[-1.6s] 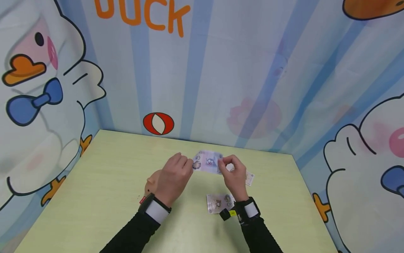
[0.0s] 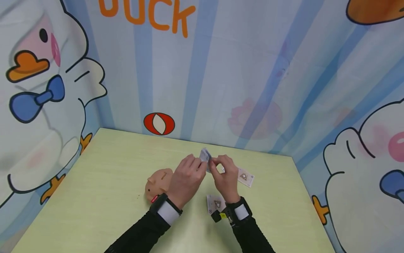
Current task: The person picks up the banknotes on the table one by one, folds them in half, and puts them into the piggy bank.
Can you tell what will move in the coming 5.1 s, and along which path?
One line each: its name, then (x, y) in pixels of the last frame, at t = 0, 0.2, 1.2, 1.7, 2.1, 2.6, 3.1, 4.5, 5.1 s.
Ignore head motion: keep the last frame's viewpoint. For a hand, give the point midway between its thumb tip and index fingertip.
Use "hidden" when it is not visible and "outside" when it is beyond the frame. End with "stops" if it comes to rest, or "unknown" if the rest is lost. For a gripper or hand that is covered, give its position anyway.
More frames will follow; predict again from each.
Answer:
blue-purple toy banknote: (206, 157) (204, 156) (205, 156) (205, 156) (207, 159) (205, 168) (204, 171) (202, 166) (201, 164)
left hand: (203, 163) (203, 162) (205, 164) (207, 165) (205, 161) (207, 157) (206, 162) (198, 154) (194, 156)

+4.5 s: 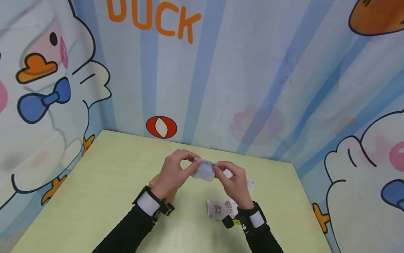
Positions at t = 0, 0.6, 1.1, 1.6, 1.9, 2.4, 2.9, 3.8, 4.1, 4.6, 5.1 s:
blue-purple toy banknote: (204, 170) (202, 168) (203, 167) (202, 168) (202, 168) (201, 167) (203, 167) (203, 165) (203, 164) (201, 160) (202, 160)
left hand: (200, 159) (196, 160) (194, 165) (193, 167) (193, 166) (193, 164) (195, 164) (195, 166) (197, 167) stops
right hand: (212, 165) (212, 163) (211, 161) (210, 162) (209, 163) (209, 164) (210, 163) (207, 161) stops

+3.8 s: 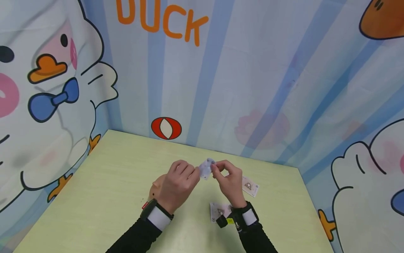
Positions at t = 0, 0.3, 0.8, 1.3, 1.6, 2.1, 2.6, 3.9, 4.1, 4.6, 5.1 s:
left hand: (199, 169) (201, 169) (201, 168) (203, 168) (205, 169) (208, 170) (207, 161) (205, 164) (205, 165) (204, 170) (202, 171)

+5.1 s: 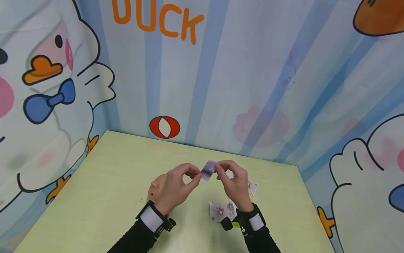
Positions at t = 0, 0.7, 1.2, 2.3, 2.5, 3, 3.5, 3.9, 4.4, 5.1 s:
left hand: (200, 171) (203, 170) (206, 171) (206, 171) (206, 171) (205, 170) (206, 166) (207, 166) (206, 167) (205, 170)

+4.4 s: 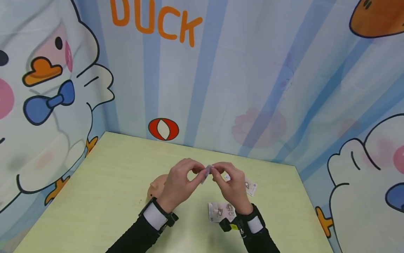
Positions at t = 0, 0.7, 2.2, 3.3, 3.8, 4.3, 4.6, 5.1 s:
blue-purple toy banknote: (206, 172) (206, 172) (203, 172) (172, 171) (167, 177) (159, 179) (165, 179) (167, 180)
left hand: (205, 168) (204, 170) (197, 174) (163, 179) (164, 182) stops
right hand: (210, 166) (210, 165) (204, 168) (174, 167) (169, 172) (165, 174) (168, 176) (170, 176)

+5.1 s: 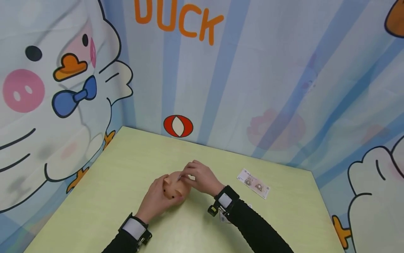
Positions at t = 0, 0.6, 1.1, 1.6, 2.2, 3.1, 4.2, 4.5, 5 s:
left hand: (177, 180) (177, 180) (177, 181) (177, 181) (178, 175) (215, 179) (216, 191) stops
right hand: (182, 174) (180, 174) (181, 176) (182, 178) (195, 172) (245, 179) (261, 186) (262, 187) (261, 183)

